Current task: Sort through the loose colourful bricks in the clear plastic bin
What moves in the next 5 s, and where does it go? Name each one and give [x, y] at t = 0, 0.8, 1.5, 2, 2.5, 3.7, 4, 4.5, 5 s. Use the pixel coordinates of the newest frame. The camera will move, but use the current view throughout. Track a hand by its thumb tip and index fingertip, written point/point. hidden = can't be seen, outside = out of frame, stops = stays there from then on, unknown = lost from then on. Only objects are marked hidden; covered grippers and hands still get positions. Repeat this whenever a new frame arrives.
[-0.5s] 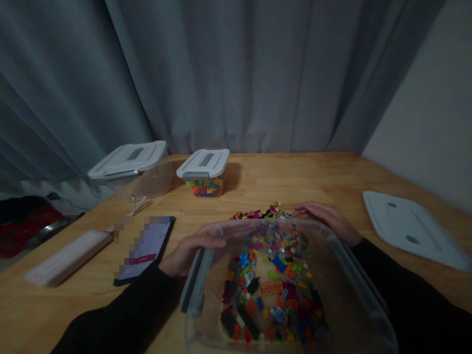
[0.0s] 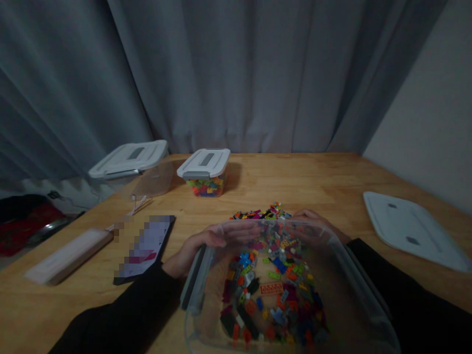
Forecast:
right hand: [292, 232]/[286, 224] [294, 229]/[289, 227] [304, 226]/[298, 224] [301, 230]/[300, 230] [300, 230]/[299, 231] [305, 230]/[300, 231] [305, 228]/[301, 229] [303, 230]/[300, 230] [299, 233]/[299, 233]

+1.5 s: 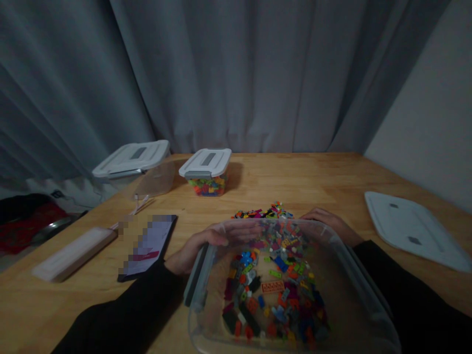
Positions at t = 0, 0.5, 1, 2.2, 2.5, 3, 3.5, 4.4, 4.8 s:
small lime green brick: hidden hidden hidden hidden hidden hidden hidden [311, 213] [319, 223]
right hand: [305, 226]/[299, 224] [302, 229]/[300, 230] [301, 230]/[299, 231] [305, 230]/[301, 230] [305, 228]/[302, 229] [304, 230]/[300, 229] [300, 232]/[299, 233] [314, 214]/[312, 211] [322, 221]/[319, 220]

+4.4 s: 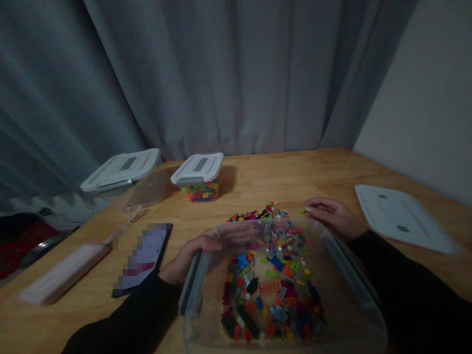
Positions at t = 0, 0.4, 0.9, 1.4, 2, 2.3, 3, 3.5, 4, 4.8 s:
small lime green brick: [305, 210] [311, 220] hidden hidden hidden hidden hidden hidden hidden hidden
right hand: [307, 211]/[305, 208] [314, 217]/[312, 216] [312, 215]/[306, 216] [304, 227]/[297, 222] [305, 236]/[295, 228] [301, 232]/[292, 226] [268, 203]/[261, 203] [271, 204]/[262, 208] [265, 206]/[259, 207] [280, 204]/[273, 202]

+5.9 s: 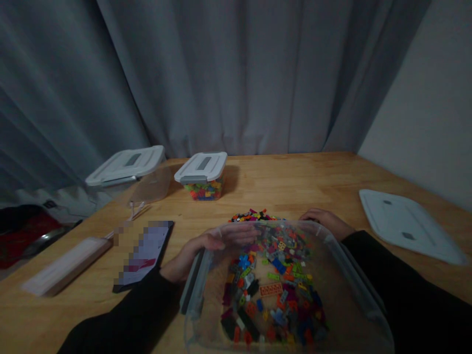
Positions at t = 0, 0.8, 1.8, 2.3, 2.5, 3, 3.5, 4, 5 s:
right hand: [305, 225]/[301, 226] [307, 227]/[306, 228] [305, 215]/[304, 211] [313, 217]/[312, 215] [317, 223]/[314, 222] [318, 225]/[312, 227] [307, 223]/[304, 223] [311, 230]/[309, 232] [305, 224]/[308, 229]

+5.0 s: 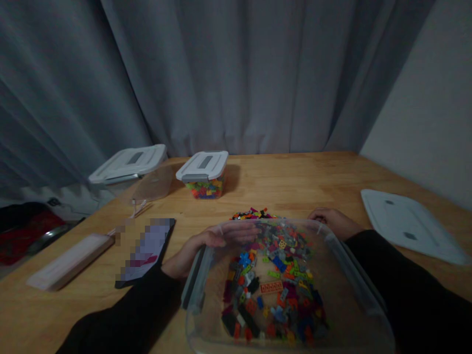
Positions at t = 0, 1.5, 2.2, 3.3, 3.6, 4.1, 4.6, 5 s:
left hand: [219, 248]/[249, 225] [219, 247]/[252, 226] [219, 248]/[252, 226] [224, 222]/[243, 215] [229, 228]/[233, 220] [227, 239]/[230, 235] stops
right hand: [306, 223]/[309, 228] [322, 242]/[323, 243] [311, 227]/[311, 228] [314, 237]/[289, 217] [311, 238]/[281, 228] [307, 237]/[283, 228] [307, 238]/[283, 229] [313, 242]/[281, 230]

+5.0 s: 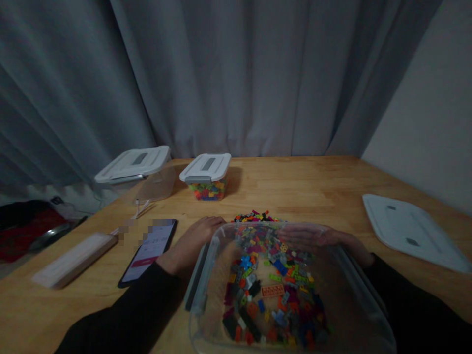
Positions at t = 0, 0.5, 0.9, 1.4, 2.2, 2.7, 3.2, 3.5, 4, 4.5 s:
left hand: [227, 240]/[233, 234] [229, 236]/[233, 234] [228, 226]/[230, 221] [223, 223]/[224, 217] [224, 215]/[225, 215] [230, 239]/[232, 237] [227, 241]/[231, 238] stops

